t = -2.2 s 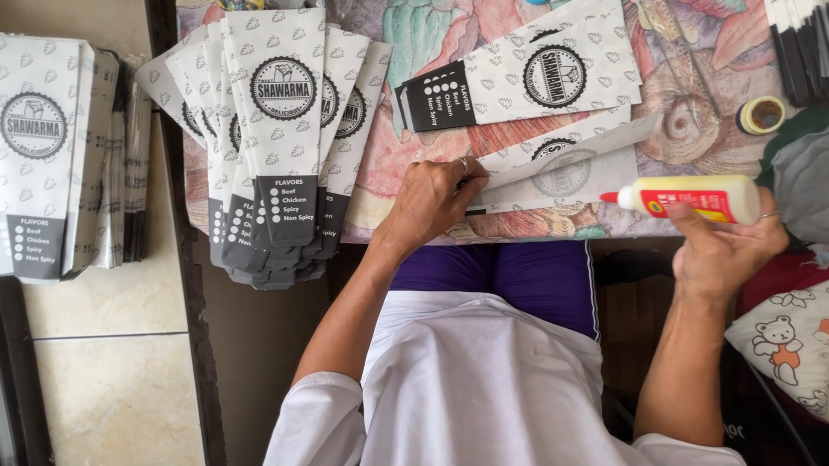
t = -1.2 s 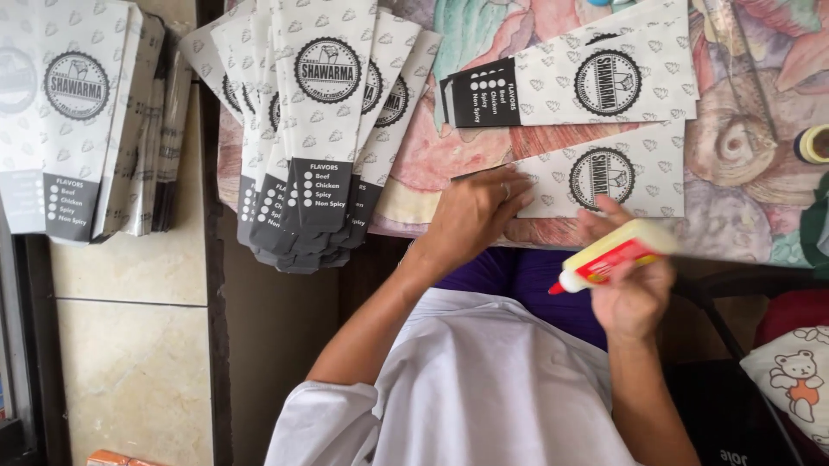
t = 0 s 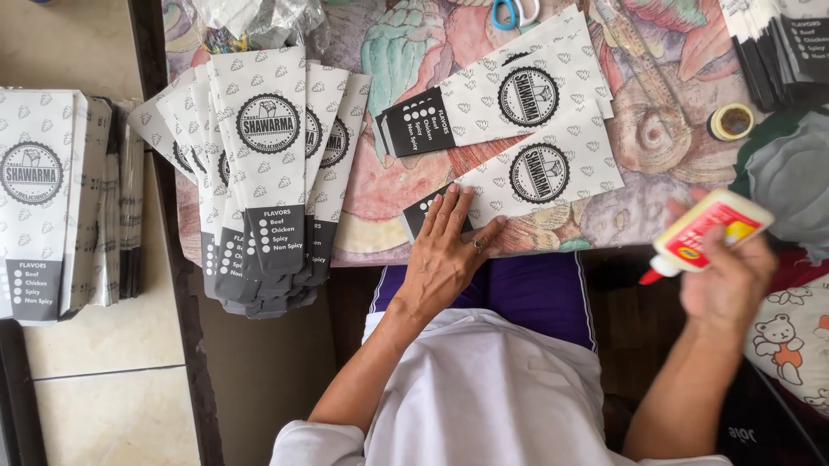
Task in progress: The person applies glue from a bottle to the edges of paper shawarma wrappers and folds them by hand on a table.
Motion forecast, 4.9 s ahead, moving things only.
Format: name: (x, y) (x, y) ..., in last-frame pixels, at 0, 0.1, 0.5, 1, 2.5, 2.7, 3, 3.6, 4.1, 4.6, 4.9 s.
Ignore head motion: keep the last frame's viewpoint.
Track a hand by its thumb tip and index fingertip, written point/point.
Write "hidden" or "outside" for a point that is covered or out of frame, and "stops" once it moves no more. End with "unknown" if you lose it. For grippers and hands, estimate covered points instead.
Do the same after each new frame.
white glue bottle with red nozzle: (710, 233) (720, 229) (692, 193) (700, 184) (700, 184) (700, 184) (700, 184) (700, 184) (700, 184) (702, 185) (771, 203)
paper shawarma wrapper: (518, 180) (515, 187) (506, 211) (508, 207) (509, 204) (510, 202) (497, 223) (269, 156) (269, 169) stops
paper shawarma wrapper: (503, 104) (503, 104) (503, 104) (503, 104) (503, 104) (503, 104) (503, 104) (503, 104) (517, 193) stops
left hand: (496, 243)/(503, 217) (492, 250)/(499, 224) (525, 267)/(534, 236) (515, 265)/(533, 236) (527, 253)/(514, 215) (512, 240)/(518, 210) (487, 256)/(498, 245) (251, 160)/(210, 142) (490, 231)/(494, 214) (498, 227)/(495, 217) (466, 216)/(477, 225)
right hand: (711, 228)/(715, 200) (711, 219)/(732, 215) (613, 203)/(640, 167) (624, 208)/(629, 173) (526, 229)/(558, 167) (542, 222)/(570, 165) (618, 177)/(620, 143) (546, 124)/(533, 114) (584, 221)/(583, 197) (684, 211)/(733, 166) (760, 202)/(767, 210)

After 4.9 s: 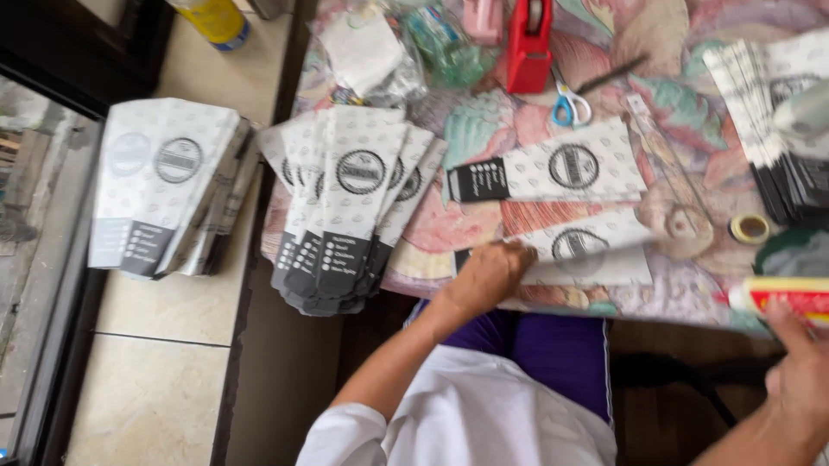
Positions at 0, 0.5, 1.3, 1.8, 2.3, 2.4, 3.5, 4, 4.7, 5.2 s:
white glue bottle with red nozzle: (788, 300) (674, 292) (635, 286) (514, 276) (733, 313) (721, 313) (630, 305) (647, 304) (732, 295) (735, 296)
paper shawarma wrapper: (560, 252) (567, 253) (563, 249) (565, 244) (561, 247) (557, 245) (550, 253) (553, 253) (361, 191) (360, 194)
left hand: (507, 261)/(517, 270) (527, 240)/(521, 244) (524, 238)/(519, 243) (529, 238)/(525, 237) (529, 258)/(525, 247) (530, 268)/(531, 251) (511, 304)/(532, 273) (483, 297)/(482, 276) (333, 210)/(309, 199) (529, 198)/(544, 165)
right hand: (777, 298)/(784, 307) (671, 296)/(706, 294) (634, 287)/(665, 288) (510, 284)/(534, 268) (772, 318)/(745, 297) (755, 321)/(732, 295) (646, 305)/(635, 276) (666, 303)/(652, 274) (747, 287)/(741, 284) (752, 287)/(742, 282)

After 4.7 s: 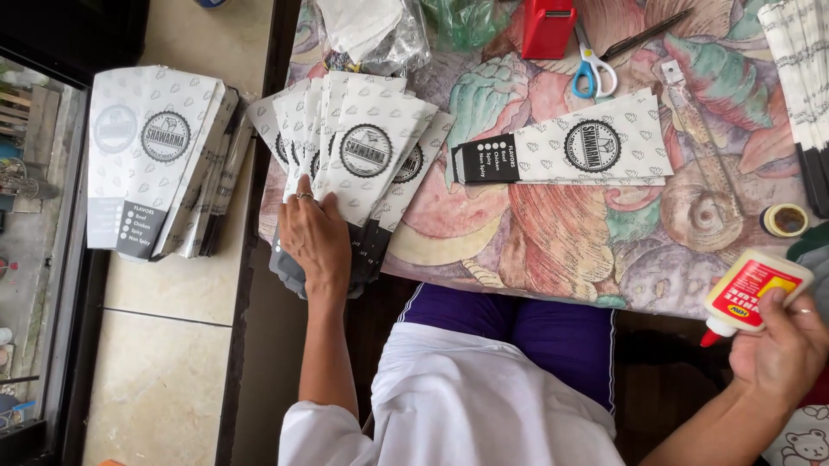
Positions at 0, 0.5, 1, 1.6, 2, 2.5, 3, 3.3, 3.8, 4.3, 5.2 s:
white glue bottle with red nozzle: (755, 294) (759, 296) (760, 296) (730, 270) (745, 271) (619, 268) (524, 268) (642, 289) (675, 296) (664, 293) (727, 298)
paper shawarma wrapper: (567, 150) (573, 150) (566, 235) (580, 238) (578, 238) (568, 235) (574, 232) (567, 235) (563, 235) (563, 239) (369, 160)
left hand: (328, 192)/(303, 180) (540, 182)/(558, 146) (533, 272)/(533, 257) (526, 234)/(515, 242) (525, 237)/(513, 239) (524, 230)/(515, 235) (525, 227)/(520, 227) (524, 266)/(525, 246) (526, 287)/(539, 264) (451, 294)/(479, 276) (330, 189)/(304, 170)
right hand: (773, 286)/(768, 282) (780, 289)/(768, 280) (781, 287)/(766, 282) (711, 270)/(762, 273) (737, 268)/(776, 285) (614, 271)/(647, 267) (523, 280)/(550, 265) (666, 296)/(660, 263) (695, 293)/(688, 262) (685, 285)/(667, 253) (749, 295)/(740, 261)

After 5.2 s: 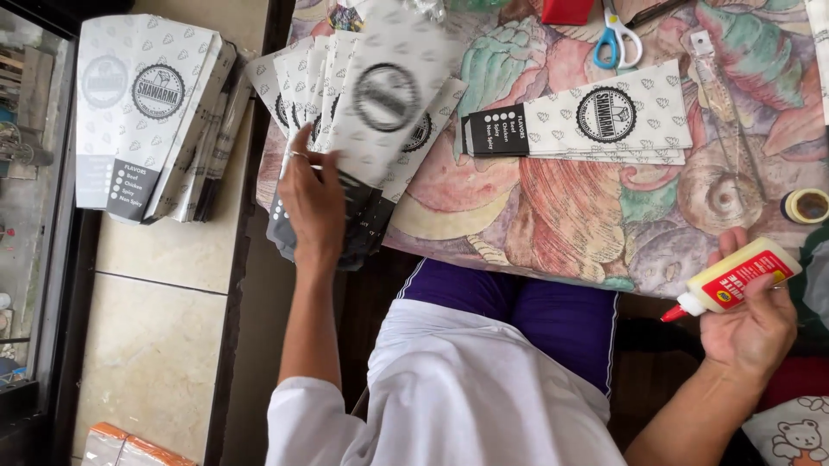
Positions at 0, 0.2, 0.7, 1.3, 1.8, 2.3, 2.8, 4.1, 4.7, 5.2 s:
white glue bottle with red nozzle: (738, 278) (738, 279) (738, 281) (817, 292) (743, 267) (751, 264) (619, 247) (578, 283) (630, 275) (669, 281)
paper shawarma wrapper: (374, 123) (352, 121) (370, 116) stops
paper shawarma wrapper: (579, 120) (579, 120) (579, 151) (568, 215) (581, 219) (579, 215) (574, 206) (569, 214) stops
left hand: (332, 152)/(306, 129) (311, 154)/(300, 119) (539, 186)/(537, 148) (523, 245)/(520, 227) (524, 211)/(503, 228) (517, 204)/(498, 215) (516, 196)/(493, 207) (532, 273)/(546, 230) (514, 279)/(536, 230) (550, 231)/(543, 198)
right hand: (762, 275)/(754, 242) (762, 276)/(754, 242) (759, 278)/(756, 244) (824, 291)/outside (731, 266)/(775, 281) (738, 259)/(784, 271) (615, 251)/(650, 254) (593, 283)/(587, 244) (646, 273)/(637, 233) (686, 278)/(682, 244)

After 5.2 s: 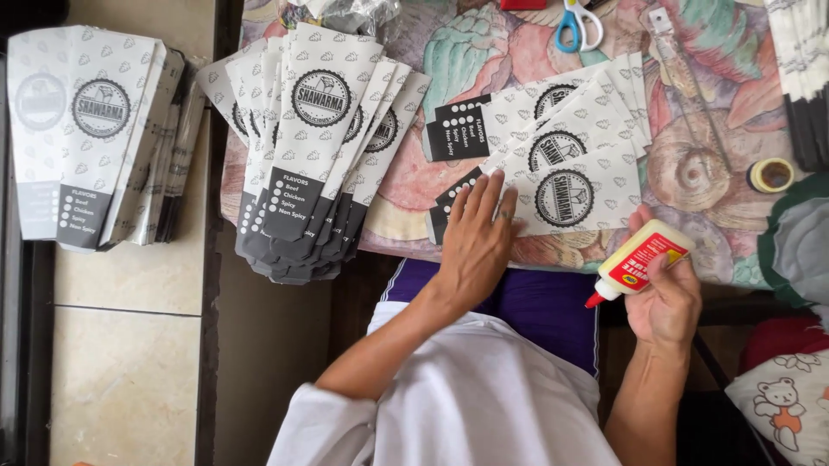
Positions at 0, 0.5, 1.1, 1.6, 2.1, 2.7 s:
white glue bottle with red nozzle: (642, 260) (704, 264) (703, 265) (771, 266) (687, 216) (670, 218)
paper shawarma wrapper: (540, 203) (496, 137) (288, 150) stops
paper shawarma wrapper: (538, 158) (538, 158) (538, 158) (534, 190) (548, 192) (545, 196)
left hand: (523, 220)/(512, 188) (419, 163)/(447, 156) (418, 175)/(414, 144) (513, 226)/(506, 203) (501, 182)/(493, 192) (510, 176)/(498, 182)
right hand: (657, 256)/(652, 222) (722, 261)/(730, 231) (724, 262)/(724, 230) (788, 265)/(794, 264) (667, 218)/(714, 219) (654, 219)/(703, 209)

